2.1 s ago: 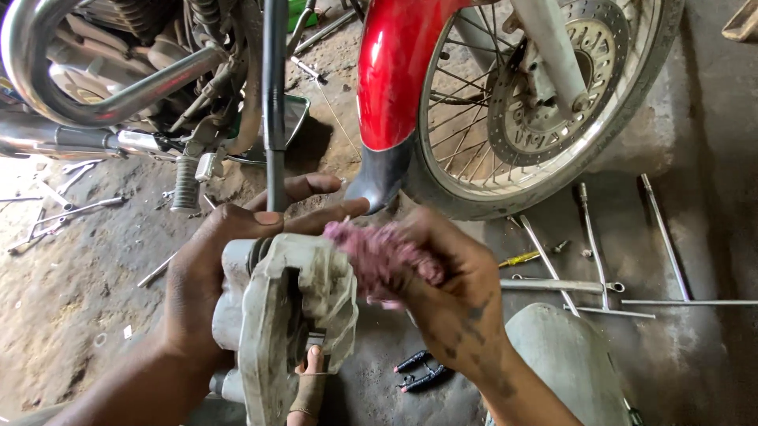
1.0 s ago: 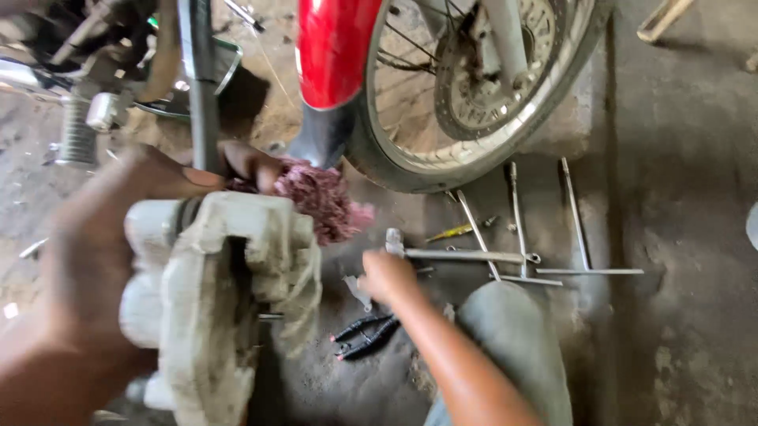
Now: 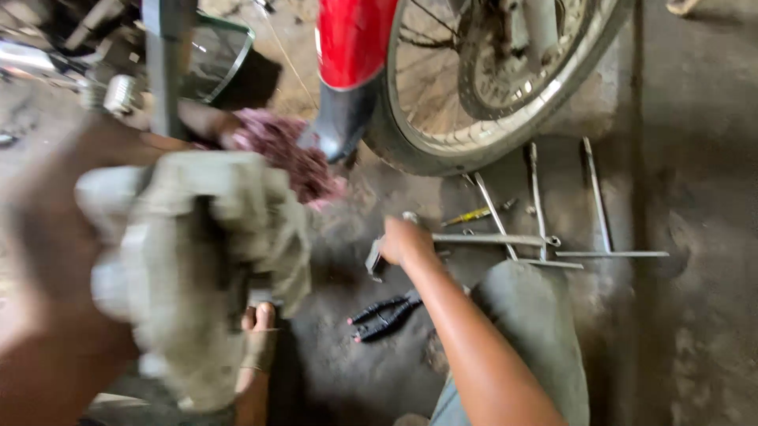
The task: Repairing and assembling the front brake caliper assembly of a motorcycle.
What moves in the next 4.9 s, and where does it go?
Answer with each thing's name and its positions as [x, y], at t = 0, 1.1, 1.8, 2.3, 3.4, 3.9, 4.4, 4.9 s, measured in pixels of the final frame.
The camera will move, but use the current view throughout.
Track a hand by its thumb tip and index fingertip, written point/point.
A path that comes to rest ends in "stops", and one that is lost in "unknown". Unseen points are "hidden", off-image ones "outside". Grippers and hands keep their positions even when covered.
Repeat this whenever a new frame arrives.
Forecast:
silver brake caliper: [199, 263] [348, 228] [354, 223] [389, 193] [338, 146] [343, 154] [352, 159] [347, 156]
pink cleaning rag: [288, 151] [364, 146] [267, 136] [327, 135] [409, 138] [417, 144] [421, 153] [418, 152]
grey brake pad: [374, 257] [452, 299] [466, 276] [501, 214] hidden [384, 121] [391, 99] [388, 93]
left hand: [181, 150]/[242, 152] [306, 149]/[339, 158] [339, 153]/[314, 152] [429, 225]/[360, 96] [261, 108]/[346, 119] [266, 116]/[352, 121] [269, 121]/[358, 138] [271, 121]/[355, 133]
right hand: [385, 244]/[390, 240] [443, 294]/[456, 298] [371, 203]/[351, 188] [437, 206]/[435, 194] [368, 245]/[377, 216] [385, 254]/[392, 240] [391, 253]/[393, 238] [383, 252]/[387, 224]

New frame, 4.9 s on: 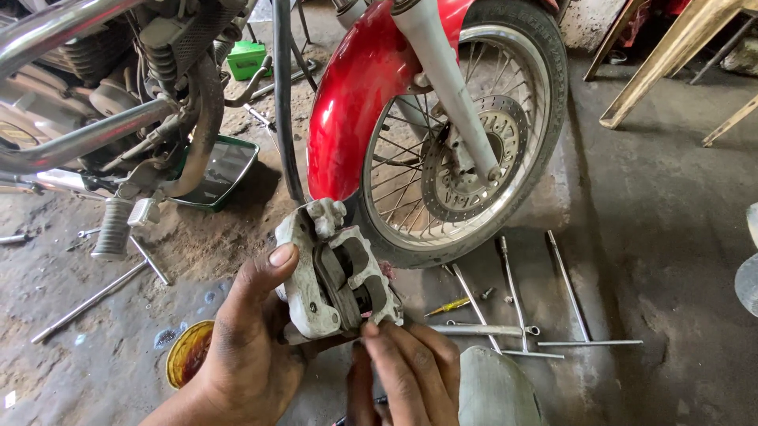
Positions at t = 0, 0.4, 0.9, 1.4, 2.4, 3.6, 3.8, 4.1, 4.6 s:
silver brake caliper: [332, 275] [325, 268] [338, 249] [336, 245] [327, 242] [305, 246] [308, 246] [304, 248] [315, 248]
pink cleaning rag: [386, 271] [400, 277] [404, 266] hidden hidden hidden hidden hidden hidden
grey brake pad: [338, 285] [328, 277] [344, 257] [344, 254] [336, 248] [317, 250] [319, 251] [316, 254] [330, 253]
grey brake pad: hidden hidden [358, 347] [358, 347] hidden [328, 259] [328, 257] [325, 256] [333, 257]
left hand: [277, 254]/[340, 254] [256, 240]/[337, 237] [275, 218]/[358, 216] [276, 217]/[352, 217] [276, 209]/[342, 217] [260, 210]/[312, 214] [263, 209]/[314, 219] [259, 213]/[312, 215] [278, 217]/[325, 228]
right hand: [360, 354]/[362, 330] [344, 370]/[350, 329] [400, 341]/[406, 327] [379, 344]/[380, 345] [348, 310]/[351, 303] [355, 303]/[356, 282] [355, 301]/[351, 286] [353, 305]/[344, 291] [353, 310]/[344, 289]

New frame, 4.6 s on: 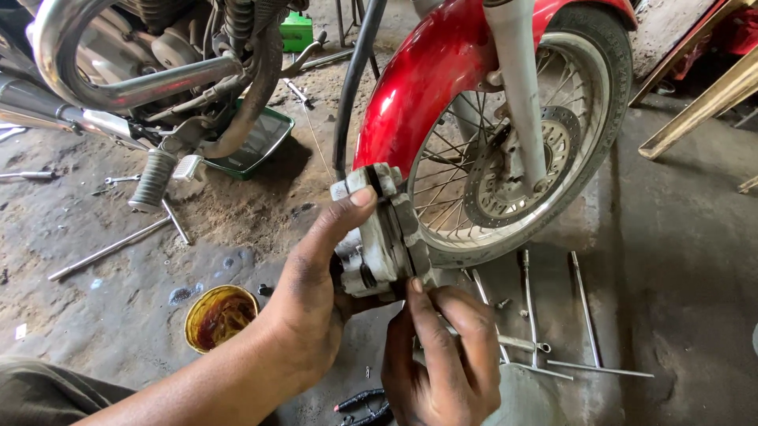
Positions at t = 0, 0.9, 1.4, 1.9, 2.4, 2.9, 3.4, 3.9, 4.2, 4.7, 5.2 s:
silver brake caliper: [379, 234] [384, 220] [369, 220] [359, 211] [362, 202] [370, 206] [378, 220] [361, 208] [367, 208] [371, 217] [371, 220]
pink cleaning rag: hidden hidden hidden [312, 241] [315, 234] [426, 269] [442, 285] [431, 276] [425, 271] [417, 263] [413, 265]
grey brake pad: [393, 243] [404, 232] [389, 226] [385, 218] [380, 210] [375, 201] [374, 220] [381, 220] [384, 220] [390, 220] [392, 220]
grey brake pad: [403, 246] [412, 236] [396, 228] [392, 220] [388, 212] [383, 202] [395, 221] [397, 222] stops
metal pad retaining pin: [423, 338] [423, 338] [423, 338] [423, 338] [423, 338] [414, 339] [405, 340] [385, 276] [433, 274] [450, 288] [465, 290]
left hand: [356, 197]/[384, 216] [381, 244]/[368, 192] [401, 263]/[361, 192] [394, 263]/[345, 187] [395, 257]/[348, 183] [381, 227]/[402, 239] [356, 234]/[402, 247] [395, 250]/[338, 184] [401, 243]/[345, 181] [400, 245]/[378, 200] [393, 245]/[376, 209]
right hand: [410, 303]/[414, 280] [418, 291]/[430, 250] [415, 288]/[431, 238] [363, 341]/[367, 338] [395, 357]/[400, 352] [413, 342]/[431, 343] [412, 332]/[419, 348] [432, 280]/[431, 270] [467, 274]/[456, 259] [470, 287]/[460, 280] [444, 278]/[438, 305]

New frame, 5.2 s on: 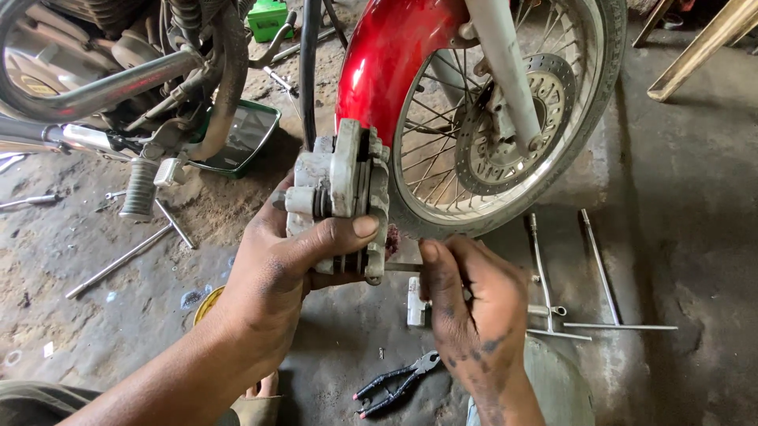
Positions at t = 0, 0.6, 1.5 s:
right hand: [432, 249]/[430, 279] [430, 251]/[414, 287] [417, 256]/[414, 299]

